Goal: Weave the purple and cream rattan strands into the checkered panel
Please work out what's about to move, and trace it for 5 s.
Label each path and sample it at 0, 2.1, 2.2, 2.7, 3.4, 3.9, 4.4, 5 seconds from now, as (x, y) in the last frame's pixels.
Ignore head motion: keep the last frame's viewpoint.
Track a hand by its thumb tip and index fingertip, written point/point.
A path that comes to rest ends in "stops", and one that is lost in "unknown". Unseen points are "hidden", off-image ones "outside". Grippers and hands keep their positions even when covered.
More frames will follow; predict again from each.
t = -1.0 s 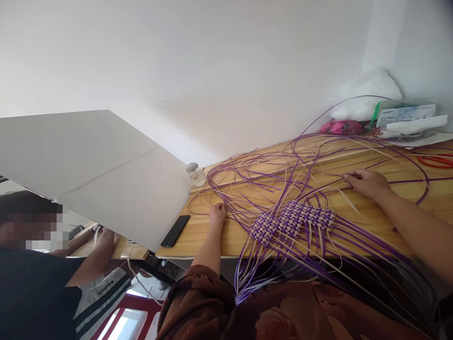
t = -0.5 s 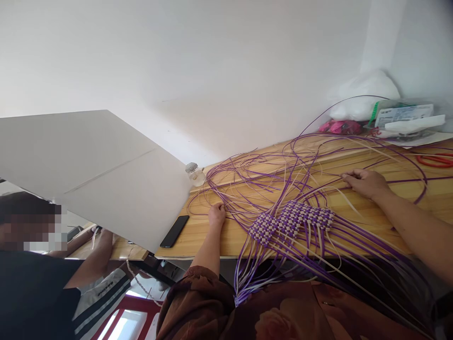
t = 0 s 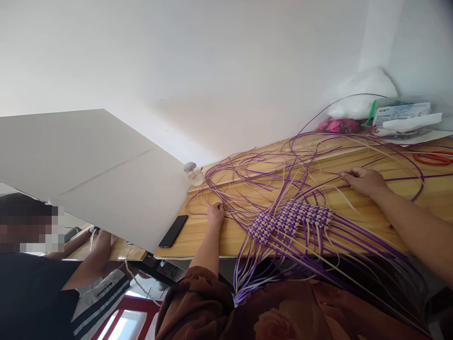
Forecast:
purple and cream checkered rattan panel: (290, 219) (290, 219) (290, 219) (290, 219) (290, 219) (285, 217) (284, 216) (281, 214)

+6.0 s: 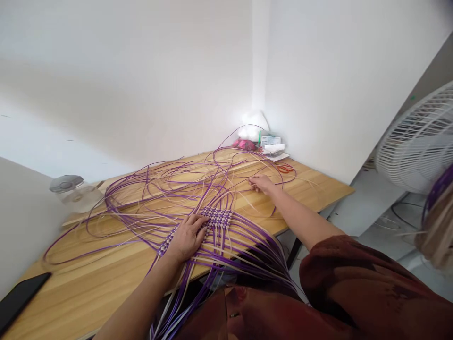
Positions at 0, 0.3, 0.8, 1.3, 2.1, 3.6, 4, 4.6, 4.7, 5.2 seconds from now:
long purple rattan strand: (280, 177) (282, 184) (294, 177) (291, 174) stops
left hand: (206, 227)/(210, 219) (206, 228)/(210, 219) (205, 228)/(210, 218) (205, 227)/(209, 218) (205, 227)/(210, 218) (204, 227)/(209, 218) (204, 227)/(207, 218) (203, 225)/(206, 217) (200, 223)/(204, 217) (220, 285)/(212, 254)
right hand: (246, 178)/(247, 180) (270, 193)/(269, 196) (289, 184)/(287, 185) (257, 190)/(259, 189) (260, 189)/(263, 189) (260, 187)/(263, 189) (269, 188)/(262, 184) (215, 283)/(205, 237) (218, 271)/(204, 238) (230, 257)/(205, 238)

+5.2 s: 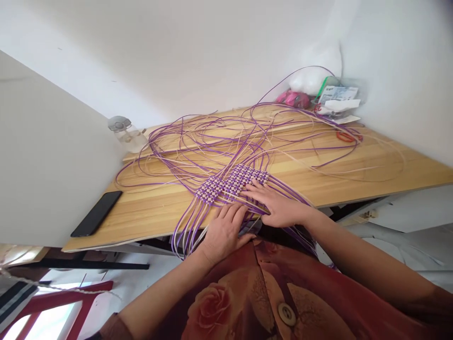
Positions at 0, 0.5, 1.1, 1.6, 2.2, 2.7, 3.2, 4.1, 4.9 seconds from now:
left hand: (255, 236)/(249, 209) (241, 226)/(246, 213) (228, 229)/(241, 219) (232, 224)/(236, 220) (236, 218)/(235, 220) (235, 217)/(232, 220) (228, 213)/(227, 217) (227, 229)/(225, 229) (216, 229)/(214, 232)
right hand: (266, 216)/(242, 194) (264, 216)/(247, 197) (251, 221)/(245, 194) stops

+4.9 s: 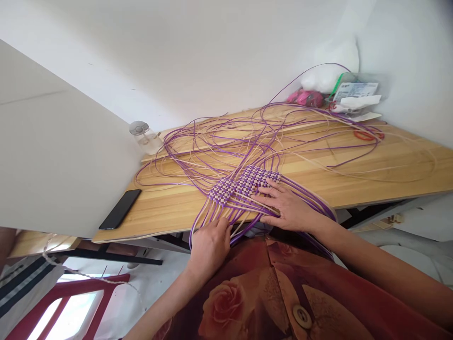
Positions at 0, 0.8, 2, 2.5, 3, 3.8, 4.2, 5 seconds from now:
left hand: (228, 227)/(227, 230) (251, 227)/(259, 214) (249, 222)/(256, 211) (254, 230)/(255, 219) (242, 229)/(247, 224) (243, 235)/(251, 228) (240, 230)/(248, 225) (251, 215)/(260, 200)
right hand: (263, 219)/(253, 197) (275, 196)/(266, 187) (271, 199)/(260, 198) (276, 201)/(259, 203) (270, 202)/(257, 197) stops

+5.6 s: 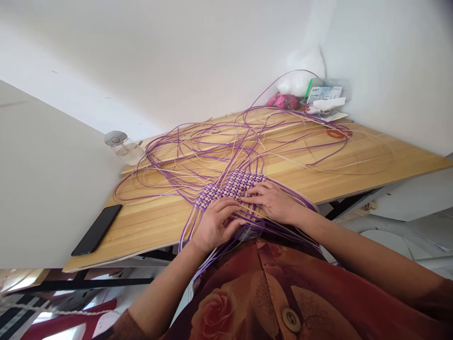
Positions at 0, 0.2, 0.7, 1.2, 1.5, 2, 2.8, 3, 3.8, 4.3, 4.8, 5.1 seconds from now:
left hand: (243, 226)/(243, 212) (236, 241)/(234, 238) (228, 246)/(227, 250) (227, 247)/(233, 239) (244, 223)/(249, 205) (244, 218)/(254, 205) (240, 214)/(250, 204) (243, 216)/(249, 205) (245, 223)/(251, 207) stops
right hand: (255, 205)/(243, 200) (252, 207)/(241, 201) (252, 205)/(242, 200) (252, 207)/(241, 200) (254, 205)/(243, 200) (257, 203)/(244, 200) (269, 197)/(252, 194) (267, 202)/(250, 201) (268, 200)/(249, 196) (265, 203)/(249, 199) (268, 201)/(252, 197) (262, 206)/(252, 201)

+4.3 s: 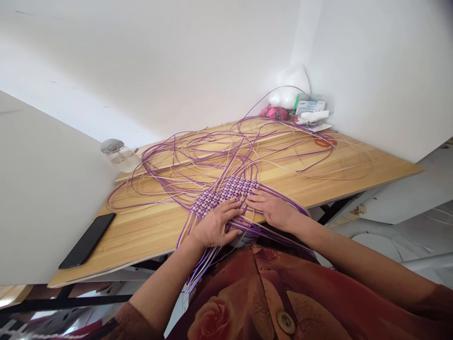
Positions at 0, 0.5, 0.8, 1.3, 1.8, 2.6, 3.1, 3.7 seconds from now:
left hand: (239, 232)/(246, 212) (237, 231)/(246, 212) (239, 231)/(248, 212) (243, 237)/(248, 212) (240, 231)/(249, 211) (242, 223)/(240, 191) (231, 220)/(224, 191) (236, 229)/(228, 193)
right hand: (260, 208)/(244, 205) (262, 207)/(247, 203) (257, 211)/(247, 207) (249, 209)/(246, 205) (253, 205)/(244, 197) (241, 223)/(232, 186) (243, 223)/(232, 187) (247, 223)/(233, 189)

